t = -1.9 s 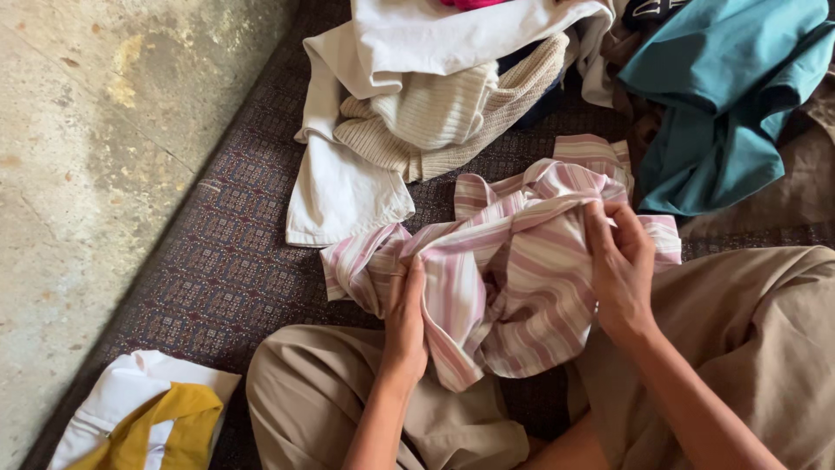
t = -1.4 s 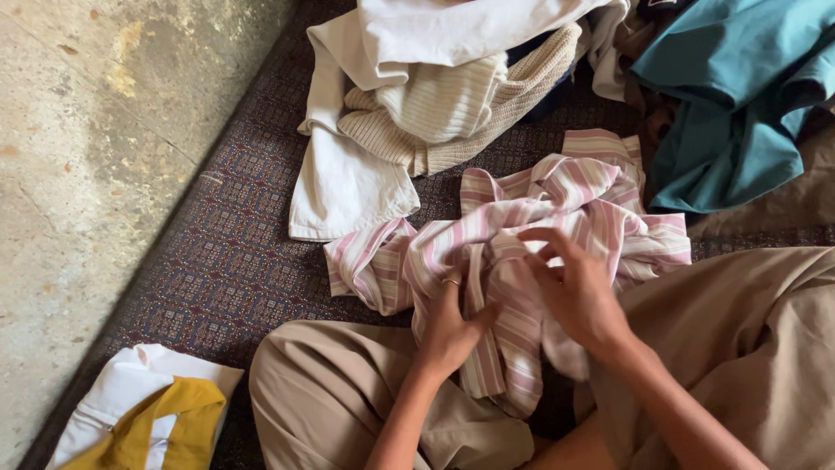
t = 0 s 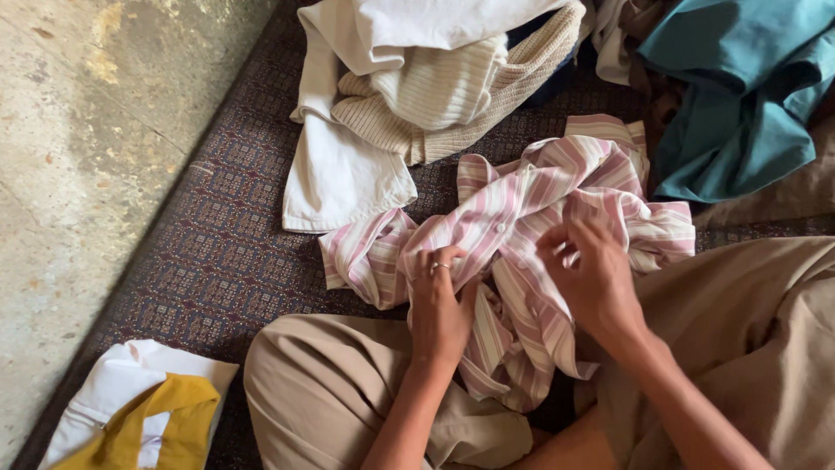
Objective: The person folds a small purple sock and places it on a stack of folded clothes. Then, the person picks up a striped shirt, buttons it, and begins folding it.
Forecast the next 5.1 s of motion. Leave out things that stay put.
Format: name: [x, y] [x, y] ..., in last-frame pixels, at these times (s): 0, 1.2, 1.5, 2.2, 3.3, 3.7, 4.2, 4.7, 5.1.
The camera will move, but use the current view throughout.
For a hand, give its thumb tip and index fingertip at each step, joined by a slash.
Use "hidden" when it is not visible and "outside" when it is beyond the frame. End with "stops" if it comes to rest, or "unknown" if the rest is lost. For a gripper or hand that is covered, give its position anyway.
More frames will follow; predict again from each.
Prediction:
left hand: [476, 281]/[459, 255] [473, 267]/[471, 264] [480, 267]/[479, 264] [482, 276]/[483, 269] [489, 275]/[476, 270] [489, 275]/[484, 276] [446, 258]/[441, 247] [447, 261]/[411, 227] [524, 315]/[494, 305]
right hand: [540, 253]/[546, 235] [492, 282]/[489, 261] [497, 275]/[496, 255] [501, 276]/[500, 262] [499, 276]/[496, 269] [504, 265]/[496, 265] [550, 246]/[541, 235] [554, 234]/[560, 216] [546, 263]/[557, 261]

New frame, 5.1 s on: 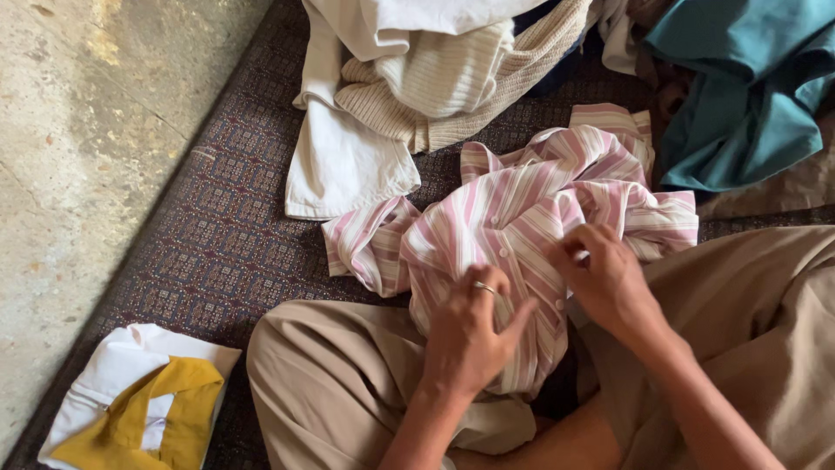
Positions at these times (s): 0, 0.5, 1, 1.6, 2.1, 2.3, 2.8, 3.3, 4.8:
left hand: [528, 305]/[498, 295] [534, 337]/[492, 283] [496, 294]/[497, 294] [461, 274]/[473, 256] [474, 279]/[478, 265] [468, 271]/[461, 258] [473, 270]/[465, 254] [474, 281]/[468, 256] [481, 279]/[472, 260]
right hand: [550, 254]/[561, 252] [550, 305]/[541, 289] [538, 301]/[540, 290] [490, 295]/[492, 278] [488, 289]/[493, 273] [487, 289]/[493, 275] [487, 284]/[490, 268] [491, 276]/[498, 264] [507, 270]/[497, 273]

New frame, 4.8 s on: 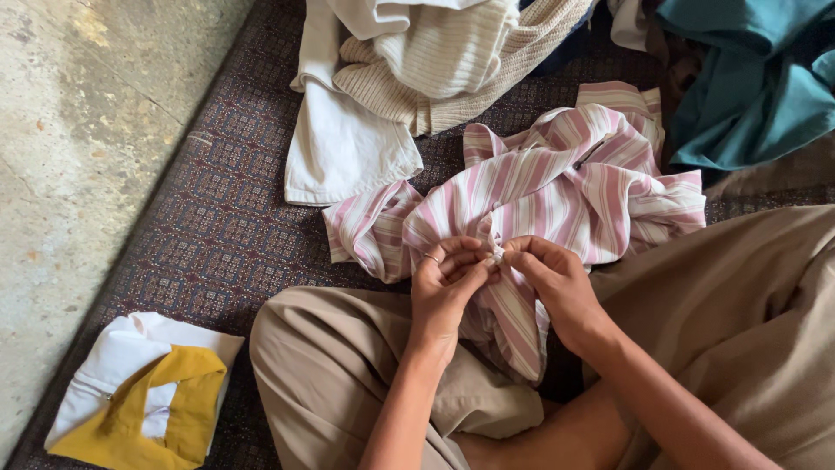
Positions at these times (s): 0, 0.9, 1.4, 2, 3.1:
pink and white striped shirt: [527, 209] [525, 215] [523, 215] [529, 241] [519, 235]
left hand: [486, 263]/[477, 244] [458, 249]/[459, 239] [463, 261]/[456, 249] [473, 300]/[468, 302] [391, 200]/[388, 198]
right hand: [513, 254]/[502, 257] [556, 233]/[551, 212] [554, 251]/[541, 229] [586, 243]/[594, 233] [630, 160]/[648, 144]

